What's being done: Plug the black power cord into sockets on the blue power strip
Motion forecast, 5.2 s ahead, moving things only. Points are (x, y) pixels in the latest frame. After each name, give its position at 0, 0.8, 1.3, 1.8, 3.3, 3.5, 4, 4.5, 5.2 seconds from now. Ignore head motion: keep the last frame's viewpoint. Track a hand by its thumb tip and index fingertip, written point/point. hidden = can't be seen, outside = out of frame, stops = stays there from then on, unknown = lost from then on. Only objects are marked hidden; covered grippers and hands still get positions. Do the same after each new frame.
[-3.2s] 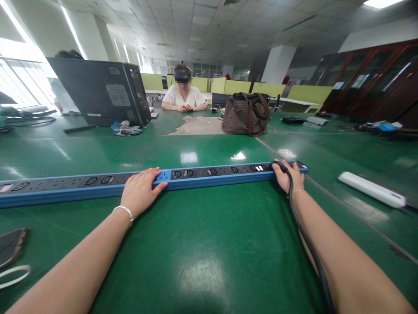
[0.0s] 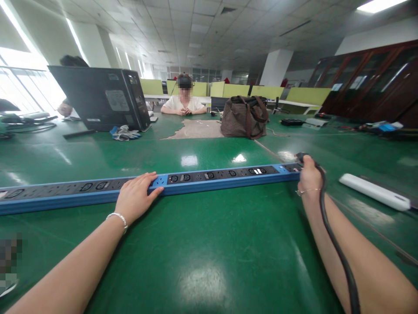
black power cord with plug: hidden (306, 226) (302, 227) hidden (285, 228) (281, 227) (270, 226) (268, 224) (270, 231)

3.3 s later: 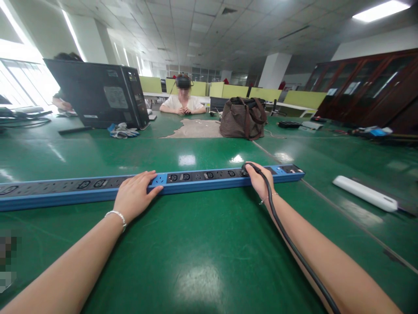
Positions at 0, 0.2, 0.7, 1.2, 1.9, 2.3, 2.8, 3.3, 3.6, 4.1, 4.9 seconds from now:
black power cord with plug: (281, 227) (277, 226) (266, 226) (264, 224) (266, 230) (265, 229) (234, 227) (213, 227) (209, 228) (206, 230) (205, 234)
right hand: (248, 165)/(246, 164) (245, 166)/(243, 166) (242, 172)/(243, 166) (242, 171)/(242, 167) (242, 172)/(243, 166) (244, 169)/(243, 166) (208, 171)/(206, 168) (195, 169)/(198, 167) (195, 170)/(199, 167) (195, 172)/(199, 167) (195, 175)/(199, 169)

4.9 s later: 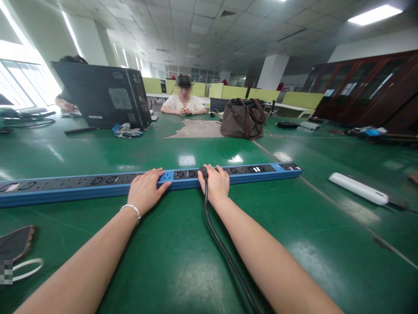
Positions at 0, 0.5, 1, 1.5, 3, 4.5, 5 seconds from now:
black power cord with plug: (211, 227) (209, 223) (210, 224) (210, 222) (172, 224) (179, 223) (171, 223)
right hand: (200, 172)/(204, 166) (200, 174)/(201, 165) (202, 175)/(199, 167) (202, 175)/(201, 166) (167, 174)/(165, 169) (167, 175)/(168, 169) (167, 174)/(163, 171)

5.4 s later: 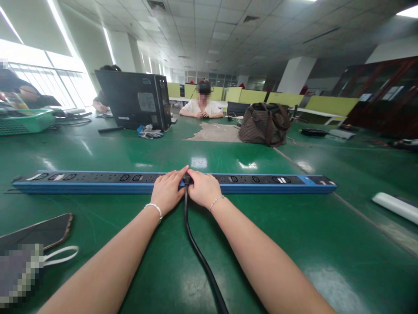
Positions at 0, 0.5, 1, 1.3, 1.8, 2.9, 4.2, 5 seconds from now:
black power cord with plug: (187, 227) (187, 229) (188, 231) (189, 230) (188, 228) (121, 231) (129, 232) (126, 231)
left hand: (184, 185)/(187, 168) (189, 183)/(192, 172) (184, 180)/(192, 172) (186, 180)/(191, 171) (189, 180)/(191, 172) (151, 174)/(150, 165) (151, 180)/(150, 170) (137, 166)/(132, 158)
right hand: (190, 182)/(185, 171) (198, 180)/(192, 172) (209, 189)/(206, 177) stops

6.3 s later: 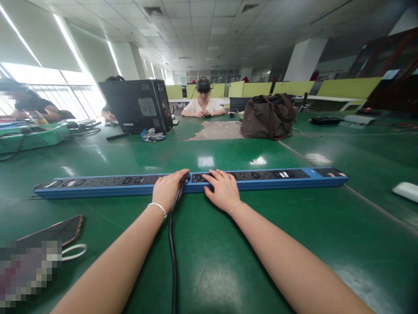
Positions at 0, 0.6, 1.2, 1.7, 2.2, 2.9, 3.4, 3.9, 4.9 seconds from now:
black power cord with plug: (171, 229) (172, 228) (167, 223) (184, 224) (213, 229) (239, 230) (235, 235) (240, 243) (237, 237)
left hand: (186, 180)/(189, 171) (187, 180)/(188, 172) (175, 171)/(174, 162) (191, 176)/(184, 166) (196, 182)/(192, 170) (192, 186)/(185, 174) stops

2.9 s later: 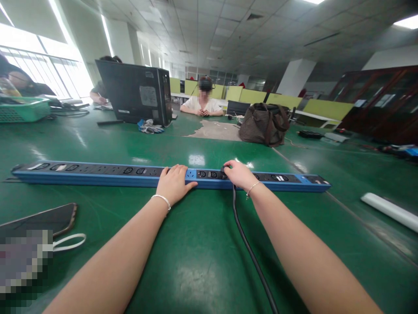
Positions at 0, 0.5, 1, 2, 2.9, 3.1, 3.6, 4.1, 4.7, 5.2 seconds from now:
black power cord with plug: (239, 227) (236, 231) (241, 238) (238, 232) (239, 231) (238, 230) (232, 232) (236, 233) (236, 231) (242, 226)
right hand: (225, 168)/(223, 167) (222, 170)/(222, 168) (223, 171)/(224, 169) (226, 170)/(225, 168) (221, 172)/(225, 172) (222, 172)/(225, 171) (223, 172)/(226, 172) (225, 173)/(224, 170) (225, 173)/(224, 170) (235, 160)/(234, 156)

